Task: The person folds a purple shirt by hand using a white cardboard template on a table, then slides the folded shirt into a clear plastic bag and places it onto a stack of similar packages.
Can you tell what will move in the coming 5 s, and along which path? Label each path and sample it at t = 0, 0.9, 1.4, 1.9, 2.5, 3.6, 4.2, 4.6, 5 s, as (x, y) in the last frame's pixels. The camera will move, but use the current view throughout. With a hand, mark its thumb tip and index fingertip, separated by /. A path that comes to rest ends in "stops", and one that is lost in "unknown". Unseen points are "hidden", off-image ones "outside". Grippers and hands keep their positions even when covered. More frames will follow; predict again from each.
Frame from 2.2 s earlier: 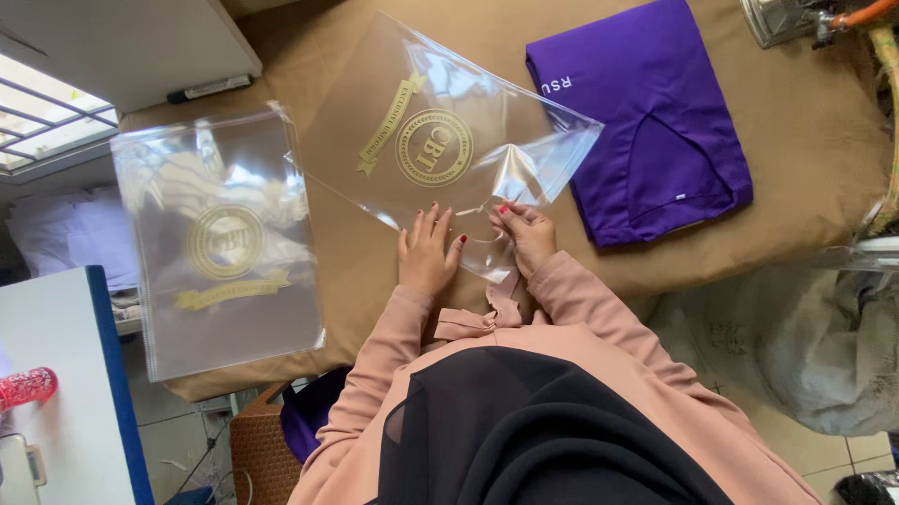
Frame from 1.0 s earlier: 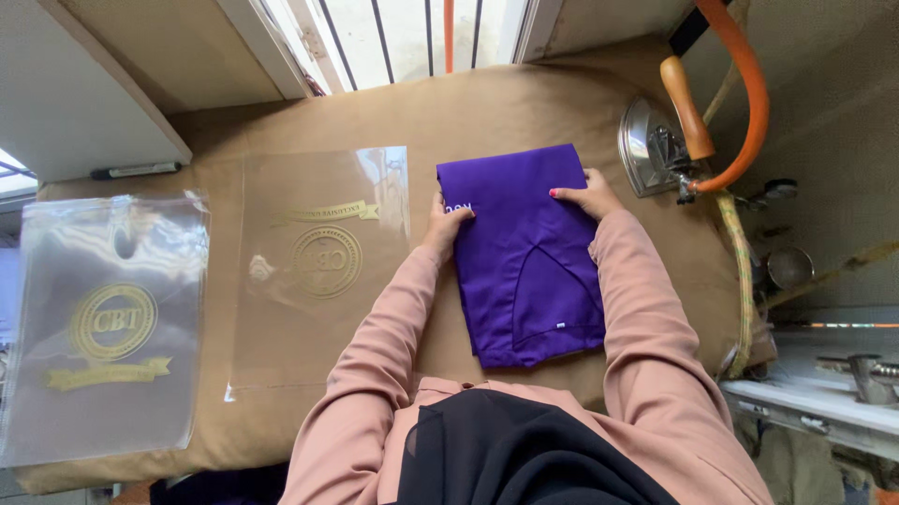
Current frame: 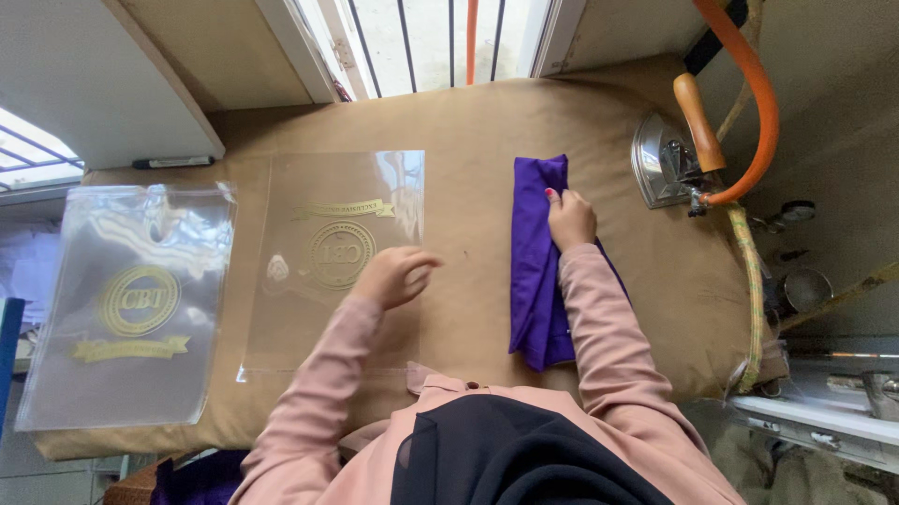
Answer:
clear plastic bag with gold logo: (337, 261) (358, 230) (373, 231) (454, 236) (465, 230) (454, 246) (448, 231) (435, 223) (430, 222)
folded purple shirt: (545, 264) (502, 344) (487, 351) (492, 309) (488, 288) (471, 297) (458, 265) (440, 245) (426, 227)
left hand: (424, 274)/(433, 266) (344, 334)/(355, 332) (396, 320)/(383, 274) (481, 377)/(511, 332) (416, 318)/(428, 303) (461, 375)/(468, 330) (480, 361)/(500, 335) (473, 322)/(491, 287) (502, 335)/(513, 304)
right hand: (550, 190)/(560, 205) (476, 296)/(477, 284) (441, 313)/(451, 304) (442, 260)/(451, 246) (460, 230)/(467, 202) (503, 420)/(479, 371) (483, 347)/(471, 321) (445, 325)/(432, 296) (444, 328)/(438, 294)

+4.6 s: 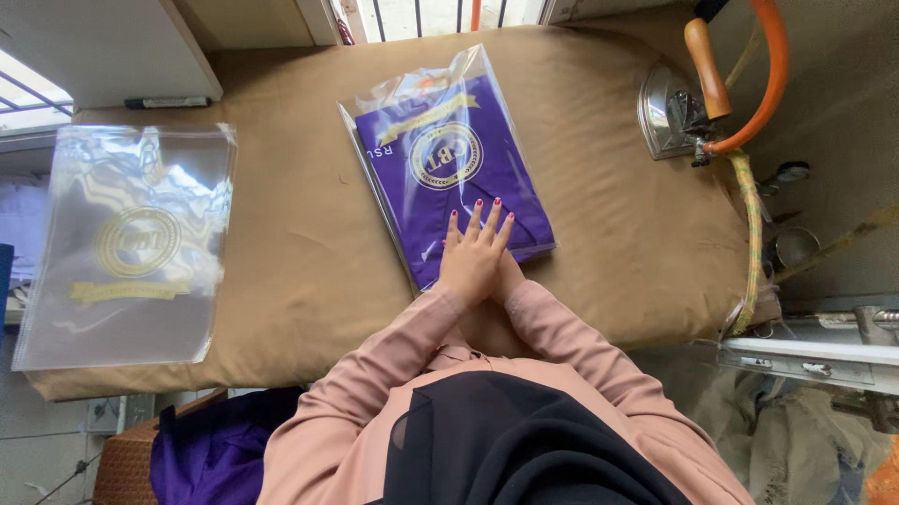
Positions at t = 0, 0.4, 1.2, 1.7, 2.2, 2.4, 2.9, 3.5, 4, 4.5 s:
clear plastic bag with gold logo: (447, 166) (442, 164) (444, 166) (472, 32) (442, 160) (440, 162) (445, 167) (445, 170) (446, 171) (450, 165)
folded purple shirt: (457, 182) (442, 164) (444, 166) (472, 32) (442, 155) (442, 156) (445, 161) stops
thin clear adhesive backing strip: hidden hidden hidden hidden hidden hidden hidden (656, 206) (675, 242) (692, 275)
left hand: (491, 257)/(510, 221) (520, 269)/(530, 239) (440, 269)/(422, 237) (435, 257)/(445, 245) (411, 274)/(411, 262) (406, 277)/(405, 264) (406, 275)/(406, 267) (371, 282)/(364, 257) (392, 284)/(398, 267) (400, 283)/(399, 276)
right hand: (459, 264)/(446, 235) (456, 270)/(451, 234) (524, 188)/(524, 173) (513, 102)/(499, 86) (411, 273)/(413, 268) (413, 283)/(409, 276) (417, 289)/(420, 284) (778, 168)/(780, 170) (614, 261)/(666, 217) (542, 250)/(543, 246)

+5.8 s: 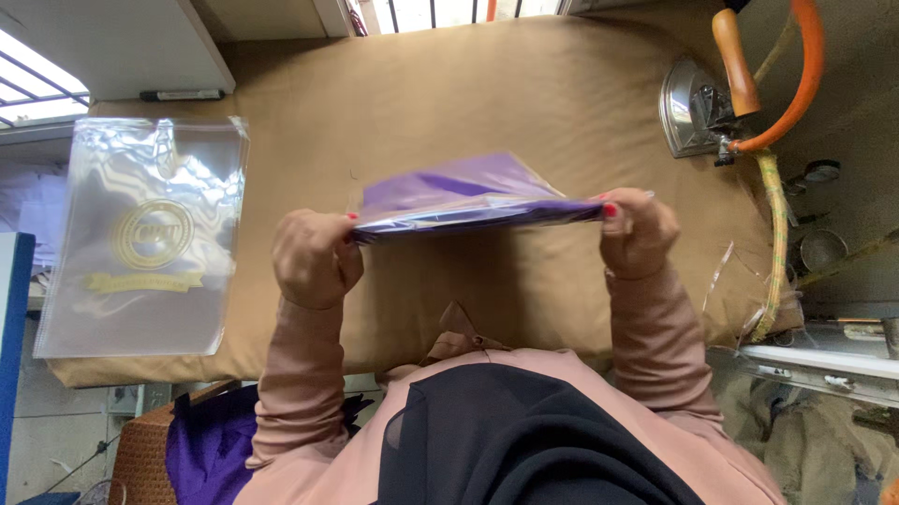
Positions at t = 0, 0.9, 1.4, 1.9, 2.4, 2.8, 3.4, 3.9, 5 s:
clear plastic bag with gold logo: (471, 201) (431, 190) (418, 189) (524, 283) outside outside outside hidden hidden
folded purple shirt: (471, 201) (431, 193) (418, 193) (524, 283) outside outside outside hidden hidden
left hand: (349, 223)/(343, 215) (346, 100)/(341, 113) (359, 227)/(356, 229) (413, 323)/(413, 314) outside outside outside unknown
right hand: (607, 197)/(608, 194) (489, 88)/(505, 86) (491, 216)/(506, 212) (569, 390)/(590, 388) outside outside outside unknown

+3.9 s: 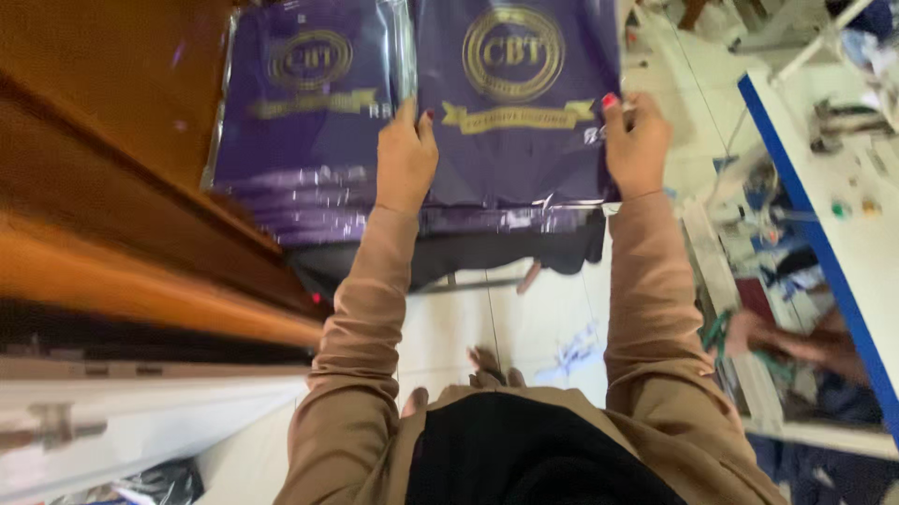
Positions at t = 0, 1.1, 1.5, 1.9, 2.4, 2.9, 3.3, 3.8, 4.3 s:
clear plastic bag with gold logo: (517, 84) (406, 39) hidden hidden hidden hidden hidden hidden hidden
folded purple shirt: (517, 84) (406, 39) hidden hidden hidden hidden hidden hidden hidden
left hand: (428, 112)/(421, 98) (296, 310)/(297, 305) (325, 500)/(322, 497) outside outside outside/(842, 502) outside outside outside
right hand: (608, 101)/(621, 102) (325, 274)/(319, 267) (304, 410)/(295, 411) outside outside outside outside outside outside

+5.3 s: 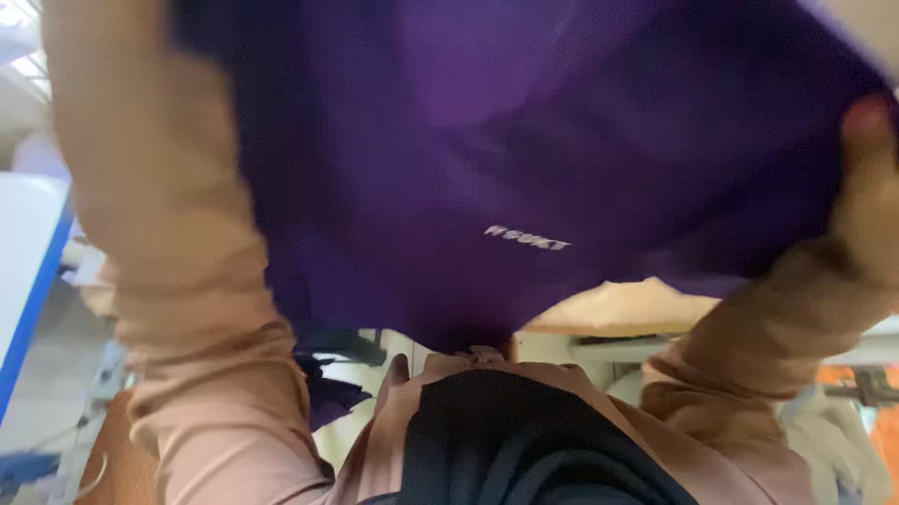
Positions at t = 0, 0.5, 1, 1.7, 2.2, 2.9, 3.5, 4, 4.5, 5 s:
purple shirt with white lettering: (520, 161) (830, 157) (493, 168) (464, 184) (468, 187) (468, 200) (467, 163) (475, 158) (468, 168) (469, 163)

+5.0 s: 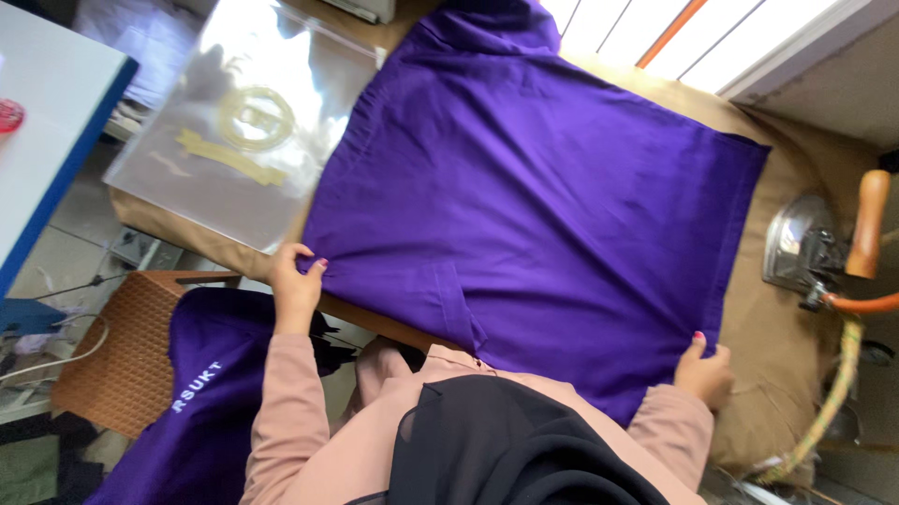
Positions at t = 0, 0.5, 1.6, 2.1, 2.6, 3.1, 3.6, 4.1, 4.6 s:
purple shirt with white lettering: (534, 224) (488, 167) (488, 167) (488, 167) (488, 167) (488, 167) (488, 167) (488, 167) (543, 237)
white cardboard template: hidden hidden hidden hidden (456, 127) (433, 187) (447, 190) stops
left hand: (324, 260)/(308, 249) (334, 223)/(332, 196) (328, 223)/(329, 194) (323, 220)/(324, 193) (341, 209)/(322, 152) (364, 194)/(347, 175) (360, 202)/(351, 182) (371, 223)/(365, 206) (395, 308)/(396, 290)
right hand: (697, 333)/(718, 346) (497, 178)/(521, 151) outside unknown

